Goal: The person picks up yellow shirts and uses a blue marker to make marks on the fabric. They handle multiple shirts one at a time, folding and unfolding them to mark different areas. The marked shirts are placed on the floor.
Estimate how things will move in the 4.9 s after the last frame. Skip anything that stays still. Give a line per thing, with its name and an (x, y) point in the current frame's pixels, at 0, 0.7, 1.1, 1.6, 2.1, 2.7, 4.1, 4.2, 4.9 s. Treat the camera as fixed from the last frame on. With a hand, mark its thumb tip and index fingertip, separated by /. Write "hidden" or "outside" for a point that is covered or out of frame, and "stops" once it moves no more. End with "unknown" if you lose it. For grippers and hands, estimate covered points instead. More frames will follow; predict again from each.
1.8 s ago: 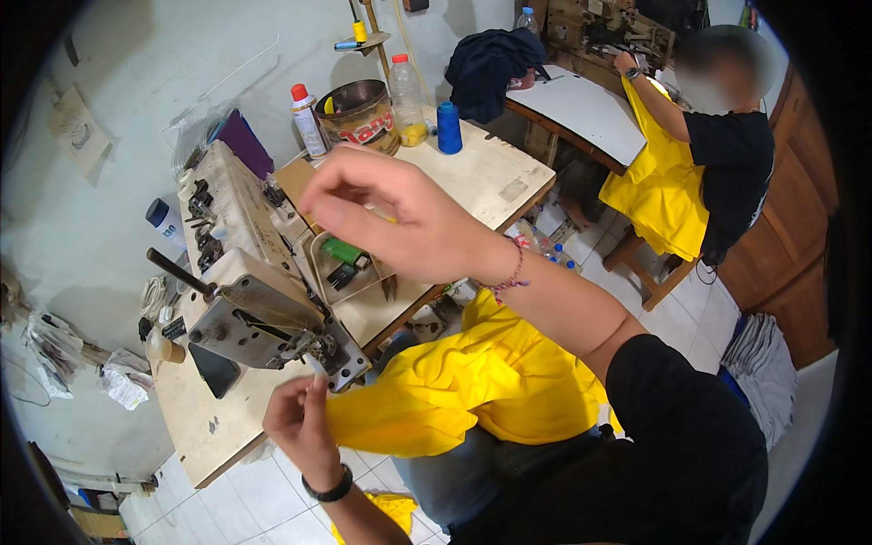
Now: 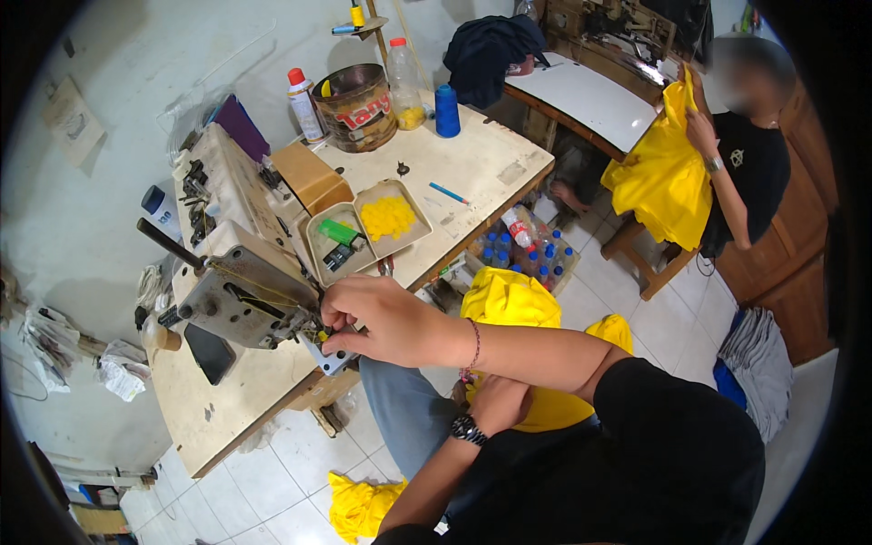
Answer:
yellow shirt: (518, 327) (530, 378) (515, 326) (443, 364) (439, 355) (441, 353) (456, 348) (458, 348) (449, 381)
left hand: (527, 391)/(533, 372) (518, 351)/(517, 342) (440, 443)/(424, 436) (307, 382)/(306, 375) (304, 367)/(300, 369) (305, 369)/(299, 369) (323, 349)/(317, 350) (322, 350)/(315, 349) (303, 367)/(314, 366)
right hand: (329, 345)/(337, 321) (472, 339)/(483, 327) (501, 415)/(491, 407) (353, 332)/(356, 319) (352, 325)/(353, 310) (352, 321)/(352, 309) (381, 237)/(377, 218) (391, 244)/(389, 224) (361, 337)/(352, 323)

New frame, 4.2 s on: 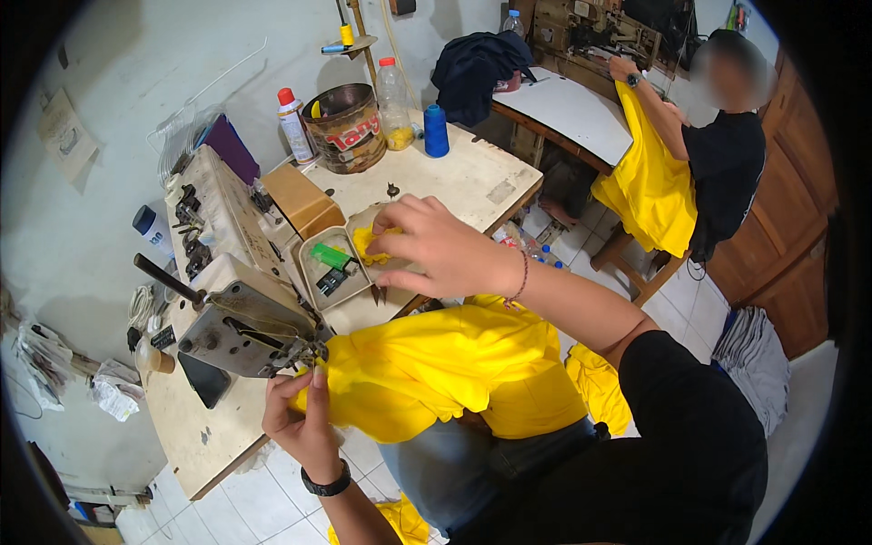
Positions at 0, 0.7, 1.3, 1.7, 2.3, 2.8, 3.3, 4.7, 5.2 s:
yellow shirt: (450, 368) (446, 402) (444, 404) (435, 394) (434, 385) (432, 382) (435, 380) (456, 374) (469, 370)
left hand: (315, 375)/(308, 375) (296, 393)/(307, 391) (310, 405)/(313, 402) (306, 419)/(286, 403) (312, 401)/(300, 395) (307, 396)/(298, 390) (308, 396)/(300, 391) (309, 367)/(308, 368) (296, 365)/(298, 370)
right hand: (379, 269)/(376, 249) (353, 362)/(343, 349) (336, 366)/(334, 349) (329, 365)/(334, 334) (360, 341)/(360, 322) (347, 339)/(352, 319) (348, 338)/(353, 318) (208, 233)/(237, 233) (200, 203)/(226, 230)

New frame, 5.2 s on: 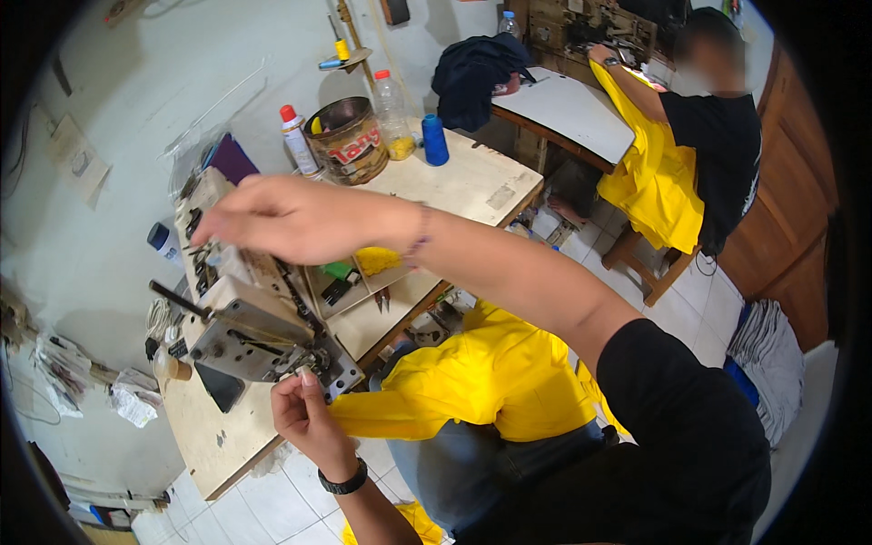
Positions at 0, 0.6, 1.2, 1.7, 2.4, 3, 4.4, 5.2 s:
yellow shirt: (477, 377) (477, 379) (389, 504) (407, 523) stops
yellow shirt: hidden hidden (524, 397) (524, 397) (537, 405) (515, 369) (403, 391) (412, 389)
left hand: (305, 375)/(306, 379) (338, 447)/(320, 436) outside outside (531, 398)/(537, 378) (507, 392)/(500, 382) (307, 392)/(307, 402) (306, 395)/(305, 404)
right hand: (207, 232)/(233, 253) (385, 293)/(384, 264) (363, 360)/(355, 354) (346, 385)/(332, 376) (333, 374)/(338, 350) (517, 391)/(517, 376) (346, 356)/(349, 345) (349, 355)/(350, 344)

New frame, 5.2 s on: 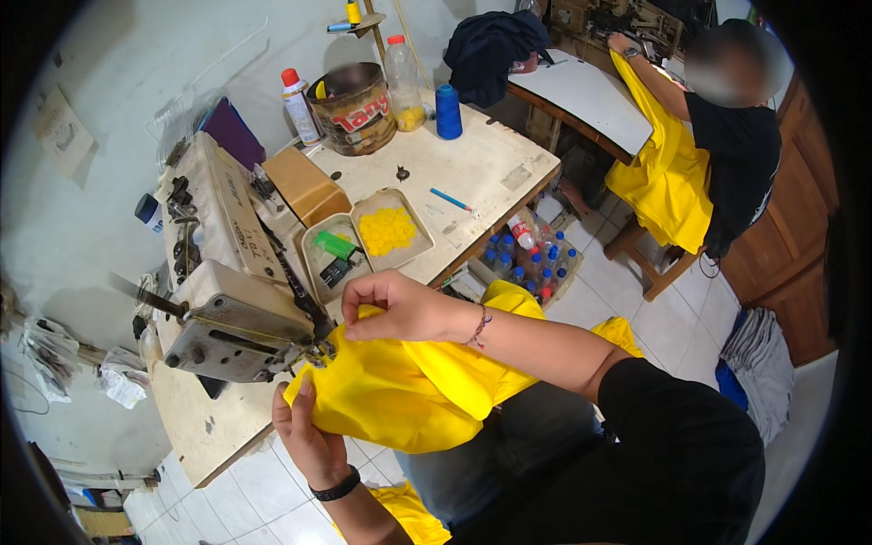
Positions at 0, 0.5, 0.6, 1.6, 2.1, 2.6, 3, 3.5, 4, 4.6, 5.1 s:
yellow shirt: (422, 384) (414, 383) (414, 384) (426, 383) (428, 377) (425, 380) (410, 415) (387, 422) (395, 423) (396, 415) (406, 414)
left hand: (301, 381)/(300, 391) (301, 377)/(299, 384) (302, 376)/(299, 385) (317, 354)/(312, 358) (321, 363)/(318, 367) (307, 380)/(310, 376) (309, 378)/(316, 384) (313, 395)/(321, 395) (316, 397)/(322, 392) (317, 397)/(320, 390) (321, 403)/(305, 379)
right hand: (349, 339)/(350, 326) (352, 330)/(349, 321) (353, 330)/(349, 322) (173, 234)/(214, 236) (364, 257)/(365, 223) (392, 302)/(386, 287) (356, 358)/(345, 348) (355, 366)/(341, 355) (351, 376)/(340, 366) (339, 365)/(351, 343) (337, 356)/(347, 343)

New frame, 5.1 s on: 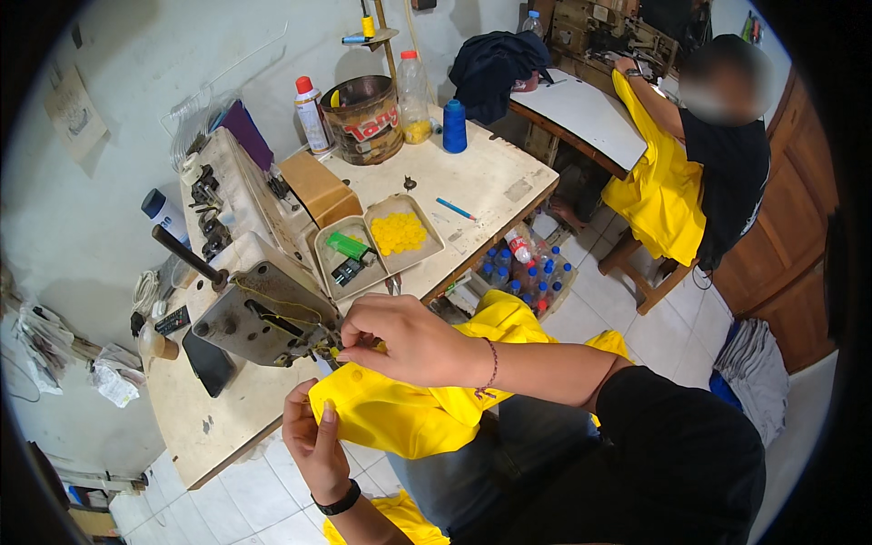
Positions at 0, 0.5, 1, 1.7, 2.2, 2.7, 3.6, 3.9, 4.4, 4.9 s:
yellow shirt: (422, 406) (427, 396) (427, 378) (431, 376) (428, 376) (435, 388) (455, 424) (454, 428) (457, 415) (457, 418)
left hand: (328, 405)/(312, 381) (330, 403)/(302, 376) (324, 391)/(313, 384) (323, 388)/(314, 383) (322, 386)/(316, 380) (326, 397)/(307, 380) (381, 445)/(348, 424) (379, 431)/(358, 419) (369, 439)/(367, 435) (339, 431)/(346, 433)
right hand: (348, 356)/(359, 342) (377, 366)/(378, 341) (365, 334)/(375, 311) (365, 331)/(376, 307) (365, 328)/(376, 307) (382, 356)/(388, 350) (420, 404)/(420, 397) (418, 410)/(414, 402) (413, 385)/(410, 378) (413, 391)/(413, 387)

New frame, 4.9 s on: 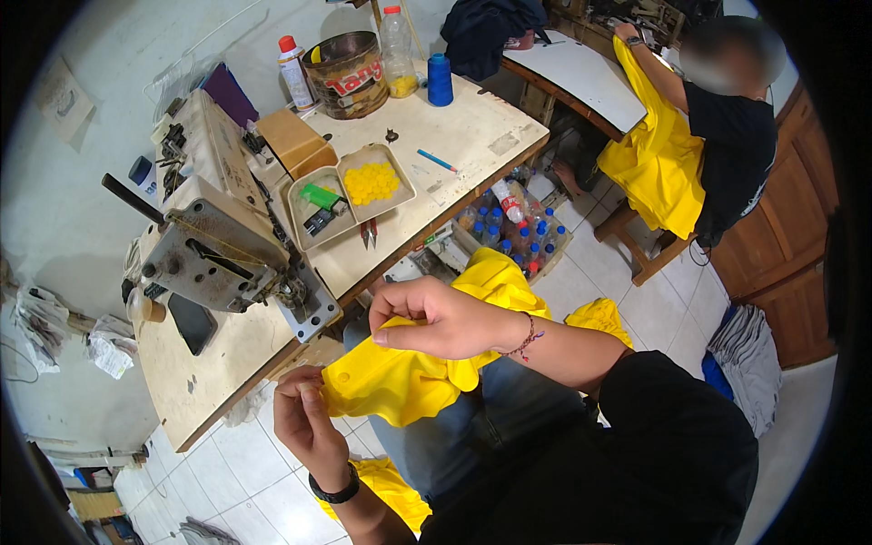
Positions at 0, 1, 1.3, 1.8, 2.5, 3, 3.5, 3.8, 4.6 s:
yellow shirt: (422, 375) (429, 372) (428, 372) (392, 436) (309, 544) (374, 487) stops
left hand: (306, 385)/(314, 387) (338, 410)/(337, 412) (341, 400)/(327, 386) outside outside (352, 486)/(344, 479) (364, 491)/(362, 485) (369, 535)/(375, 533) outside
right hand: (378, 345)/(380, 340) (383, 345)/(383, 342) (383, 348)/(382, 346) (415, 329)/(414, 327) (440, 309)/(439, 309) (468, 310)/(466, 309) (530, 315)/(529, 313) (520, 314)/(519, 313) (508, 317)/(507, 315)

